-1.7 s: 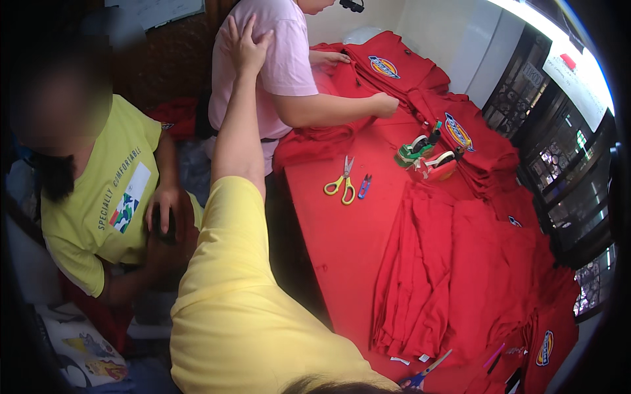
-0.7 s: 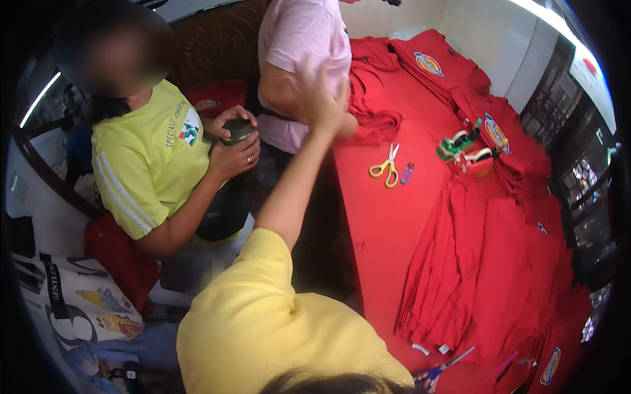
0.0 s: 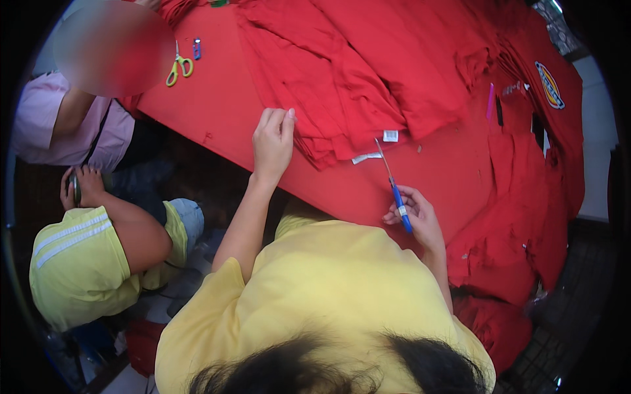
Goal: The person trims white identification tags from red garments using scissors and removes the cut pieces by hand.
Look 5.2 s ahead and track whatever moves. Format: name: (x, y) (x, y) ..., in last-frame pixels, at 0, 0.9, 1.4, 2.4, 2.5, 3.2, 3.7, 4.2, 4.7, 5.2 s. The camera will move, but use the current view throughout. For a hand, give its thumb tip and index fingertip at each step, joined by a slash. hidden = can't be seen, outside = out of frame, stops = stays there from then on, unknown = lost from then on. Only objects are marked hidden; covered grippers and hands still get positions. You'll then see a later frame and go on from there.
blue-handled scissors: (394, 189) (388, 174) (388, 172) (388, 170) (388, 169) (386, 161) (382, 154) (376, 143) (371, 139) (361, 131)
red shirt: (340, 69) (355, 69) (354, 74) (361, 72) (362, 70) (356, 70) (355, 64) (358, 64) (356, 64) (349, 62)
left hand: (292, 112)/(289, 119) (346, 98)/(346, 101) (362, 130)/(366, 112) (371, 126)/(374, 108) (369, 126)/(372, 109) (371, 134)/(368, 109) (360, 120)/(356, 98) (362, 124)/(358, 100) (356, 115)/(355, 94) (345, 107)/(339, 83)
right hand: (399, 210)/(396, 189) (391, 201)/(392, 175) (391, 199)/(402, 172) (392, 196)/(394, 169) (392, 195)/(397, 167) (391, 185)/(395, 158) (388, 179)/(390, 151) (385, 169)/(385, 142) (382, 161)/(380, 136) (371, 154)/(371, 128)

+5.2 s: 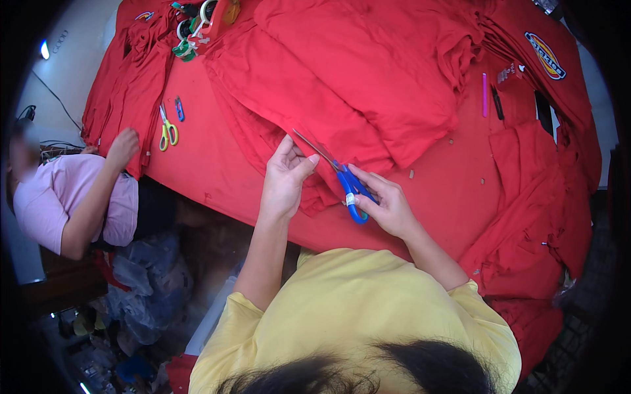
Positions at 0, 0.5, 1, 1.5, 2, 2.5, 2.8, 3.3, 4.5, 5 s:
blue-handled scissors: (341, 173) (340, 169) (333, 161) (328, 162) (343, 130) (344, 121) (341, 123) (361, 137) (466, 191) (466, 191)
red shirt: (308, 106) (305, 104) (302, 102) (298, 102) (292, 98) (286, 83) (281, 84) (273, 85) (282, 89) (295, 92)
left hand: (316, 155)/(307, 127) (318, 159)/(308, 127) (307, 148)/(299, 121) (306, 151)/(296, 120) (313, 155)/(307, 127) (286, 111)/(293, 111) (279, 112)/(291, 110) (265, 109)/(292, 107) (296, 144)/(297, 122) (295, 130)/(298, 122)
right hand: (356, 197)/(353, 167) (356, 192)/(351, 165) (348, 185)/(341, 160) (341, 187)/(340, 155) (339, 162)/(348, 129) (334, 151)/(348, 122) (335, 154)/(346, 125) (364, 153)/(373, 128) (386, 211)/(387, 210) (322, 177)/(321, 154)

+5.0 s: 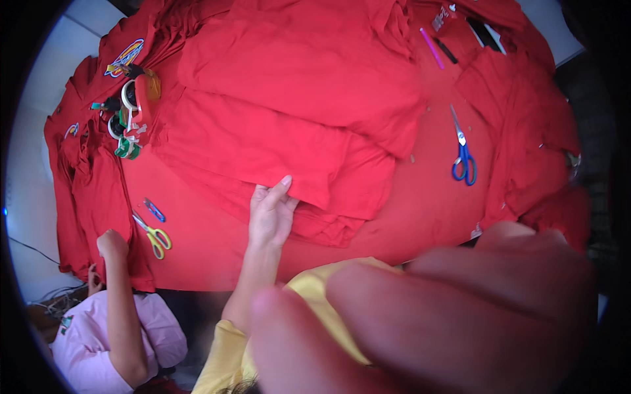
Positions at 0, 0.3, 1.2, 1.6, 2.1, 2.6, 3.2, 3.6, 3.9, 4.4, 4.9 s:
red shirt: (261, 143) (252, 153) (254, 123) (267, 117) (275, 119) (256, 129) (244, 124) (245, 131) stops
small white sticker: hidden hidden (132, 140) (138, 127) (182, 118) (286, 108) (310, 128) (302, 148) (291, 157) (290, 159) (285, 160)
left hand: (284, 180)/(281, 170) (280, 181)/(275, 178) (311, 179)/(312, 168) (312, 177)/(312, 163) (309, 182)/(306, 165) (275, 175)/(288, 167) (289, 187)/(278, 166) (270, 178)/(271, 166) (273, 187)/(266, 167) (272, 186)/(267, 166) (276, 162)/(271, 153)
right hand: (378, 227)/(364, 207) (368, 179)/(359, 168) (138, 138)/(141, 139) (131, 126)/(135, 129) (144, 129)/(149, 126) (278, 131)/(282, 109) (309, 160)/(310, 133) (303, 151)/(301, 152) (294, 162)/(290, 144) (289, 162)/(289, 151) (290, 166)/(294, 156)

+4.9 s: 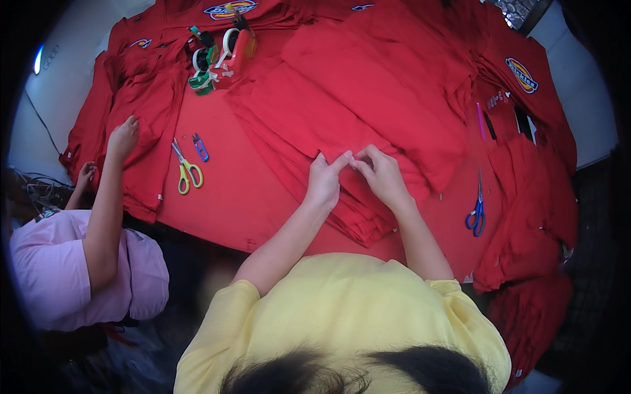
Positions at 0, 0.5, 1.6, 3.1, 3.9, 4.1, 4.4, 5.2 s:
blue-handled scissors: (478, 206) (478, 206) (478, 206) (468, 207) (425, 225) (414, 234) (411, 238) (412, 241)
red shirt: (320, 123) (320, 125) (334, 133) (381, 105) stops
red shirt: hidden hidden hidden (354, 162) (356, 158) (364, 153) (366, 156) (373, 163)
small white sticker: (352, 158) (360, 160) (345, 173) hidden hidden hidden hidden hidden
left hand: (348, 154)/(345, 146) (356, 159)/(358, 153) (253, 93)/(243, 94) (349, 166)/(346, 175) (390, 194)/(389, 190) (392, 189)/(395, 180) (395, 202)/(397, 185) (402, 212)/(401, 196)
right hand: (357, 163)/(362, 157) (361, 167)/(361, 151) (394, 227)/(403, 215) (468, 224)/(470, 206) (425, 251)/(425, 229) (416, 261)/(424, 235) (414, 265)/(423, 239) (419, 264)/(421, 238)

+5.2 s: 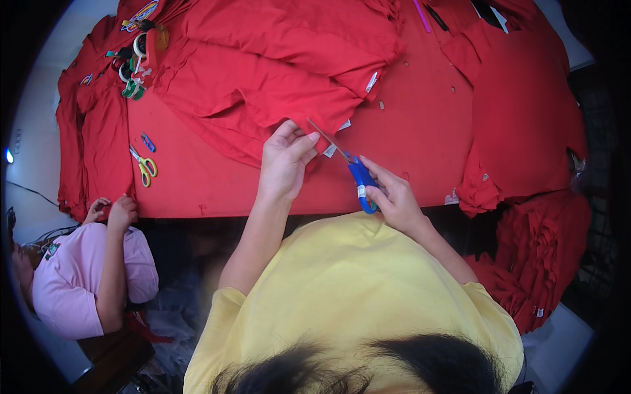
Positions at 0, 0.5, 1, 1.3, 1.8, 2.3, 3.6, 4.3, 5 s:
blue-handled scissors: (353, 164) (352, 165) (347, 165) (343, 157) (339, 154) (336, 151) (318, 124) (312, 138) (302, 130)
red shirt: (261, 94) (264, 94) (261, 94) (261, 92) (258, 89) (258, 88) (251, 97) (248, 93) (247, 89)
left hand: (314, 134)/(312, 116) (320, 141)/(314, 122) (307, 137)/(304, 119) (313, 140)/(304, 118) (306, 138)/(299, 118) (300, 136)/(294, 117) (281, 137)/(281, 129) (275, 129)/(268, 114) (279, 132)/(265, 111)
right hand: (367, 189)/(364, 159) (366, 189)/(362, 159) (364, 189)/(359, 158) (362, 181)/(354, 152) (359, 176)/(351, 148) (358, 170)/(347, 144) (330, 151)/(327, 121) (336, 157)/(326, 128) (326, 147)/(316, 124)

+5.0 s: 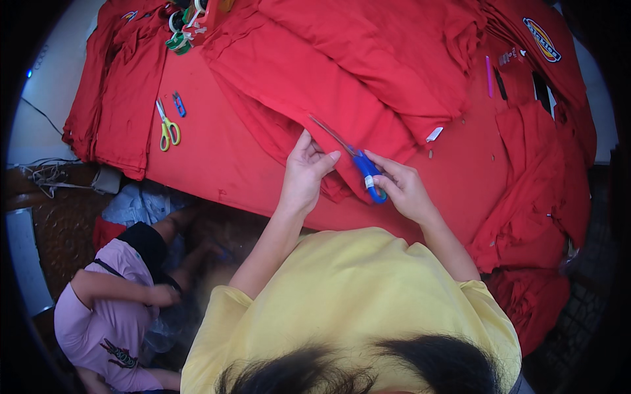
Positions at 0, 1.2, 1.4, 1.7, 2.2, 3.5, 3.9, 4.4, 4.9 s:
blue-handled scissors: (357, 157) (334, 136) (332, 138) (329, 131) (326, 124) (275, 92) (271, 87) stops
red shirt: (315, 94) (301, 86) (301, 87) (300, 85) (300, 87) (289, 75) (286, 70) stops
left hand: (335, 150)/(324, 122) (299, 118)/(295, 98) (288, 112)/(289, 96) (298, 115)/(293, 96) (297, 117)/(289, 96) (241, 76)/(241, 62) stops
right hand: (373, 180)/(369, 153) (353, 158)/(346, 133) (349, 162)/(343, 130) (346, 153)/(341, 123) (342, 143)/(335, 121) (287, 113)/(292, 86) (283, 109)/(286, 81) (284, 106)/(286, 79) (288, 106)/(286, 85)

